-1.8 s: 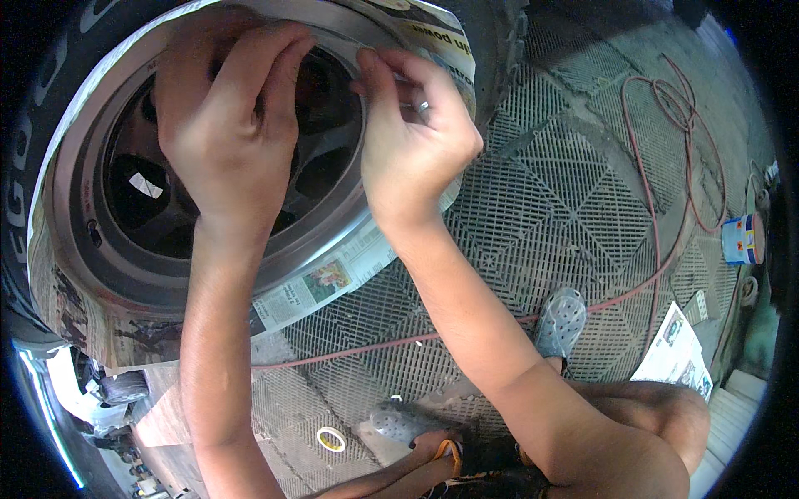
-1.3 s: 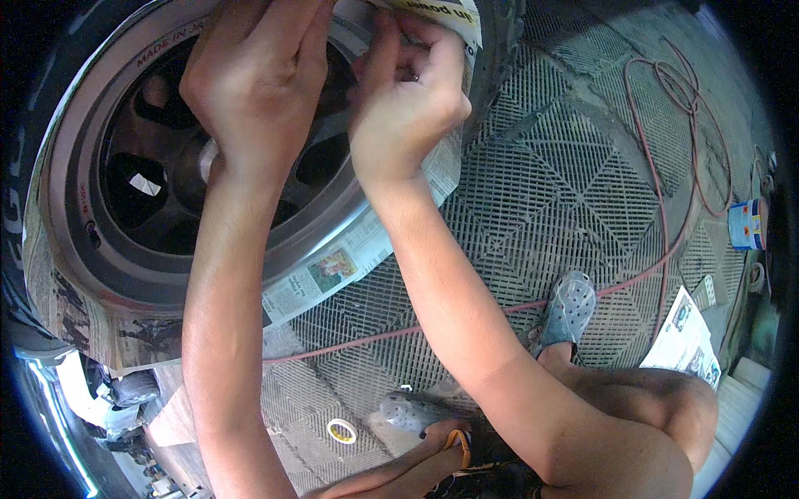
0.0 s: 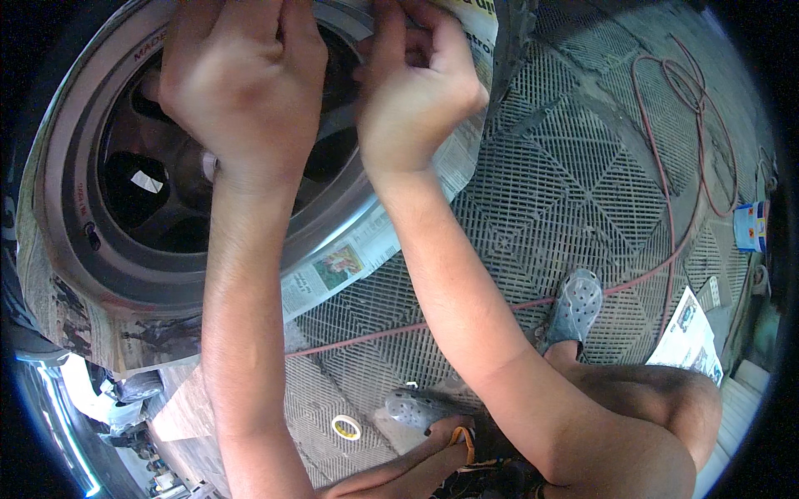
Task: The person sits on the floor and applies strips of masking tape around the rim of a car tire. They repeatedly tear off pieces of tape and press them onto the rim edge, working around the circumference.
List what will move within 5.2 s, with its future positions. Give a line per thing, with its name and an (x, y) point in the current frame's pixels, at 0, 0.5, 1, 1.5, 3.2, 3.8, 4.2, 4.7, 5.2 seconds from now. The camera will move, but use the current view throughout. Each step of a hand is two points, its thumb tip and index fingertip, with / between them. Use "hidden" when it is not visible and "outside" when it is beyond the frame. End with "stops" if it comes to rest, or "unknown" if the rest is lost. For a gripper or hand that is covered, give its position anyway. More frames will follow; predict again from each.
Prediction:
left hand: outside outside outside outside (346, 32)/outside outside (246, 135)/(253, 104) (346, 413)/(346, 405) (374, 425)/(351, 420)
right hand: outside (396, 3)/outside (398, 3)/outside outside (401, 7)/outside (391, 55)/(398, 44) (321, 266)/(312, 257) (502, 211)/(474, 192) (471, 231)/(446, 201)

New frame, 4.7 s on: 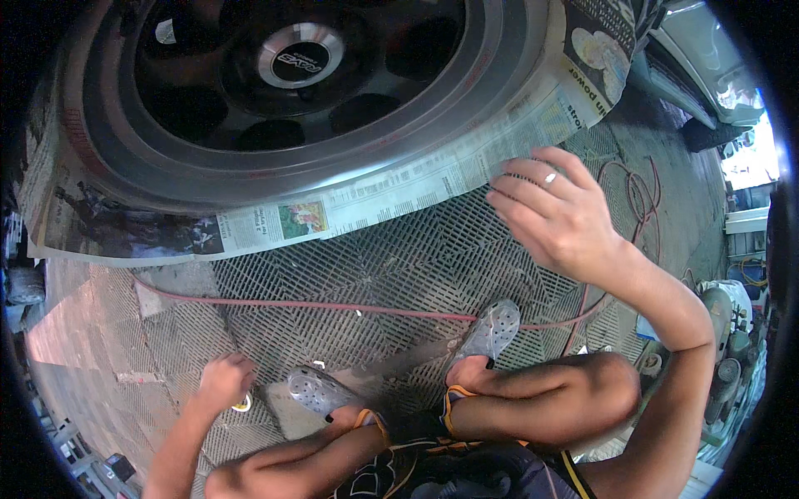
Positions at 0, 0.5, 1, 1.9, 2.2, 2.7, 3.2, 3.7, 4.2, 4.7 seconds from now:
roll of masking tape: (241, 402) (234, 391) (238, 392) (241, 392) (240, 391) (239, 392) (234, 382) (241, 372) (243, 371) (224, 360)
left hand: (248, 379)/(249, 370) (261, 399)/(238, 389) (249, 397)/(240, 394) (252, 398)/(245, 395) (252, 398)/(245, 396) (250, 398)/(244, 397) (243, 390)/(240, 392) (251, 385)/(247, 387) (252, 382)/(249, 385) (232, 371)/(233, 373)
right hand: (513, 222)/(504, 199) (442, 232)/(431, 199) (488, 92)/(444, 35) outside outside (306, 68)/(235, 10) (385, 37)/outside outside outside (394, 77)/(327, 10)

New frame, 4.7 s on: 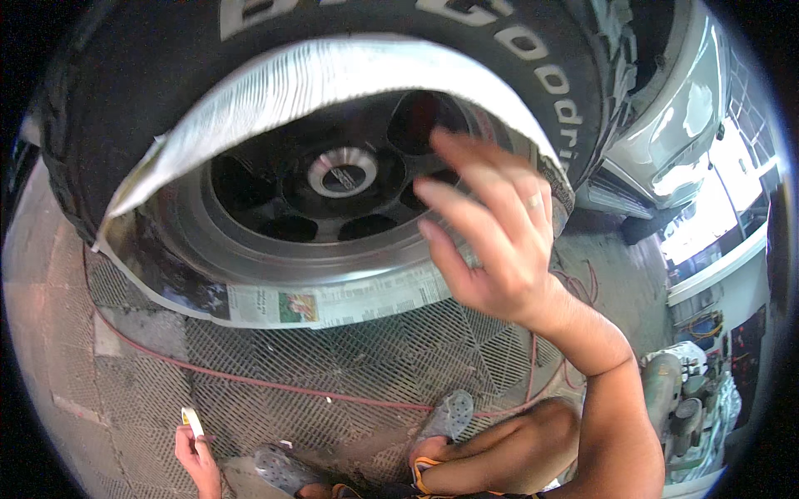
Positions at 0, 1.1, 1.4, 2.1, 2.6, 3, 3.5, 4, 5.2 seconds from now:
roll of masking tape: (191, 423) (177, 375) (169, 333) (174, 371) (178, 389) (159, 419) (637, 68) (629, 1) outside
left hand: (196, 436)/(197, 439) (316, 315)/(288, 274) (148, 258)/(105, 219) (194, 348)/(155, 259) (181, 347)/(153, 276) (71, 441)/(46, 290) (342, 155)/(467, 54) (441, 35)/(481, 22) (439, 9)/outside
right hand: (443, 225)/(434, 184) (506, 106)/(484, 54) (506, 100)/(488, 54) (561, 144)/(526, 74) (542, 164)/(530, 60) (275, 212)/(268, 207) (281, 160)/(275, 145) (426, 72)/(409, 75) (516, 100)/(486, 104)

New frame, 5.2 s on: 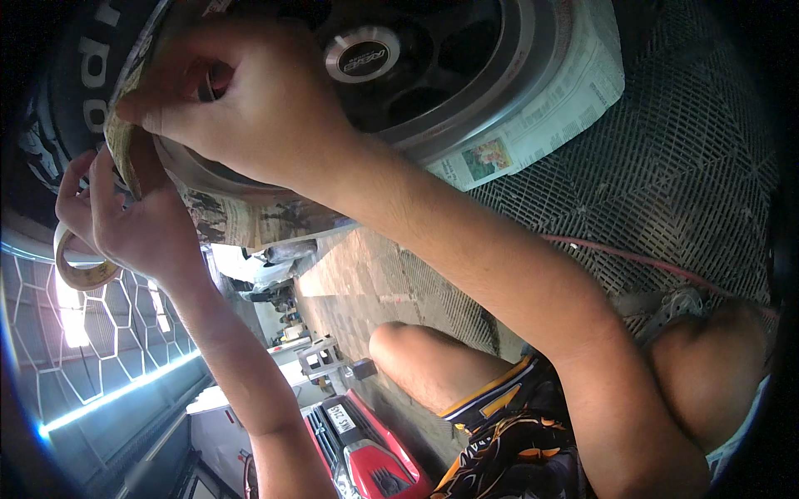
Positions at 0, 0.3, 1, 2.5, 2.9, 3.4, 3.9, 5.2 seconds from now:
roll of masking tape: (86, 257) (89, 259) (80, 247) (74, 243) (75, 308) (210, 281) (247, 294) (309, 244)
left hand: (141, 134)/(120, 136) (146, 137)/(121, 140) (136, 123)/(113, 127) (141, 121)/(123, 117) (114, 185)/(94, 186) (248, 300)/(250, 284) (221, 309)/(205, 286) (334, 271)/(330, 259)
right hand: (137, 123)/(165, 102) (117, 124)/(151, 101) (125, 104)/(162, 73) (149, 84)/(161, 68) (153, 53)/(161, 51) (184, 120)/(168, 108) (277, 280)/(259, 264) (312, 227)/(303, 217)

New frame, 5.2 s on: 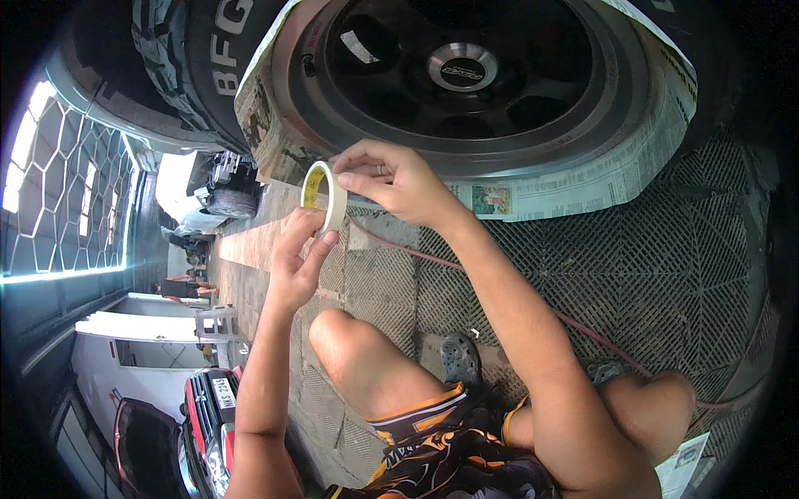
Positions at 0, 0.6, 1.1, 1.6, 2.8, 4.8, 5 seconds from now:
roll of masking tape: (323, 198) (318, 200) (317, 214) (316, 240) (304, 251) (348, 288) (339, 277)
left hand: (333, 237)/(330, 223) (326, 235)/(326, 221) (326, 247)/(328, 231) (317, 269)/(319, 253) (305, 276)/(309, 269) (349, 273)/(363, 287) (343, 265)/(352, 278)
right hand: (343, 184)/(335, 170) (339, 182)/(336, 176) (340, 203)/(339, 196) (336, 226)/(335, 215) (317, 239)/(320, 221) (380, 230)/(383, 225) (370, 229)/(374, 224)

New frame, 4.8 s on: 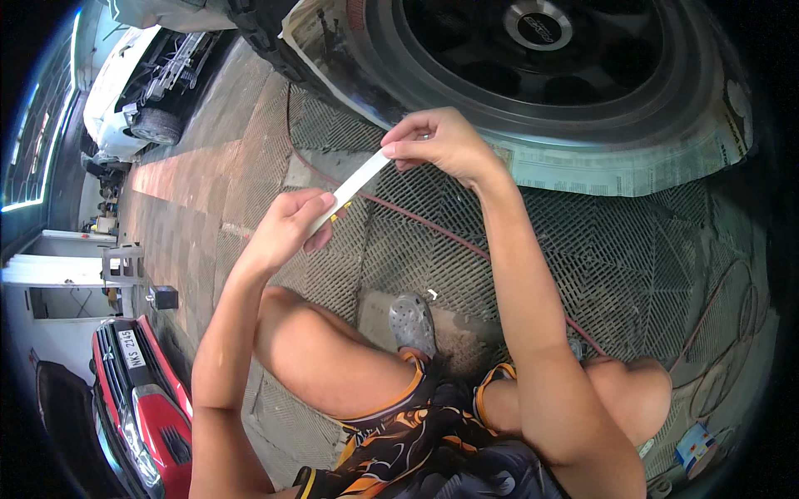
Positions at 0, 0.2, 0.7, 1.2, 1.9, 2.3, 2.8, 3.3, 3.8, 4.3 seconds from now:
roll of masking tape: (325, 215) (310, 201) (321, 218) (337, 217) (341, 228) (333, 221) (326, 276) (434, 264) (434, 264) hidden
strip of masking tape: (362, 176) (349, 168) (362, 196) (373, 198) (371, 210) (371, 199) (445, 58) outside (609, 1) (608, 8)
left hand: (329, 196)/(340, 218) (317, 186)/(321, 206) (331, 205)/(330, 224) (338, 203)/(343, 222) (338, 217)/(345, 235) (324, 196)/(336, 211) (330, 276)/(326, 272) outside outside (640, 47)/outside
right hand: (385, 149)/(384, 144) (374, 143)/(376, 140) (392, 177)/(395, 179) (401, 183)/(402, 183) (397, 195)/(398, 195) (403, 190)/(403, 189) (494, 59)/(496, 48) outside (642, 1)/outside (621, 18)/(633, 10)

